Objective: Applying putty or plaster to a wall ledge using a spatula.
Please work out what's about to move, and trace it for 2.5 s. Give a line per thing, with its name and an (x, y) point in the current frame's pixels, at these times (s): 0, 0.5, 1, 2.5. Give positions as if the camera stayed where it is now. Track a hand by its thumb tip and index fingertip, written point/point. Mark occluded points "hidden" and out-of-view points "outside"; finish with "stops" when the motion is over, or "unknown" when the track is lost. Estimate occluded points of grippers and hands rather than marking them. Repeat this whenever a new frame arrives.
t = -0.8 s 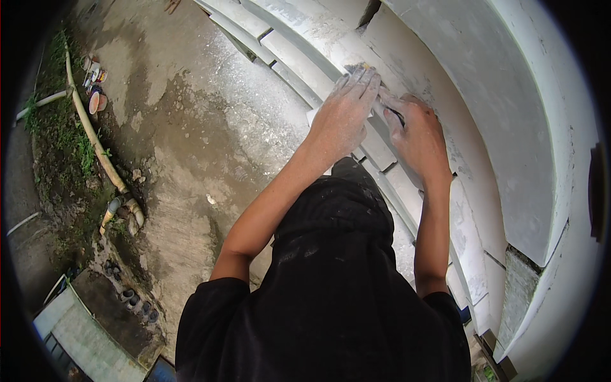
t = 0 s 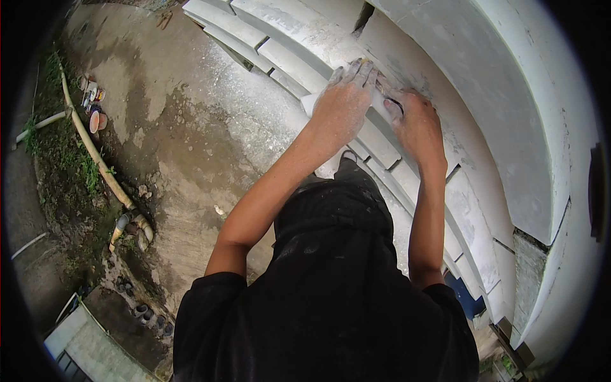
small putty spatula with dark handle: (386, 89) (409, 110) (414, 109) (364, 53)
flat white scraper sheet: (311, 103) (332, 128) (339, 117) (293, 77)
left hand: (358, 101)/(369, 71) (376, 130)/(395, 101) (379, 116)/(393, 87) (331, 68)/(339, 42)
right hand: (393, 109)/(393, 98) (417, 136)/(420, 126) (426, 137)/(428, 128) (375, 70)/(381, 67)

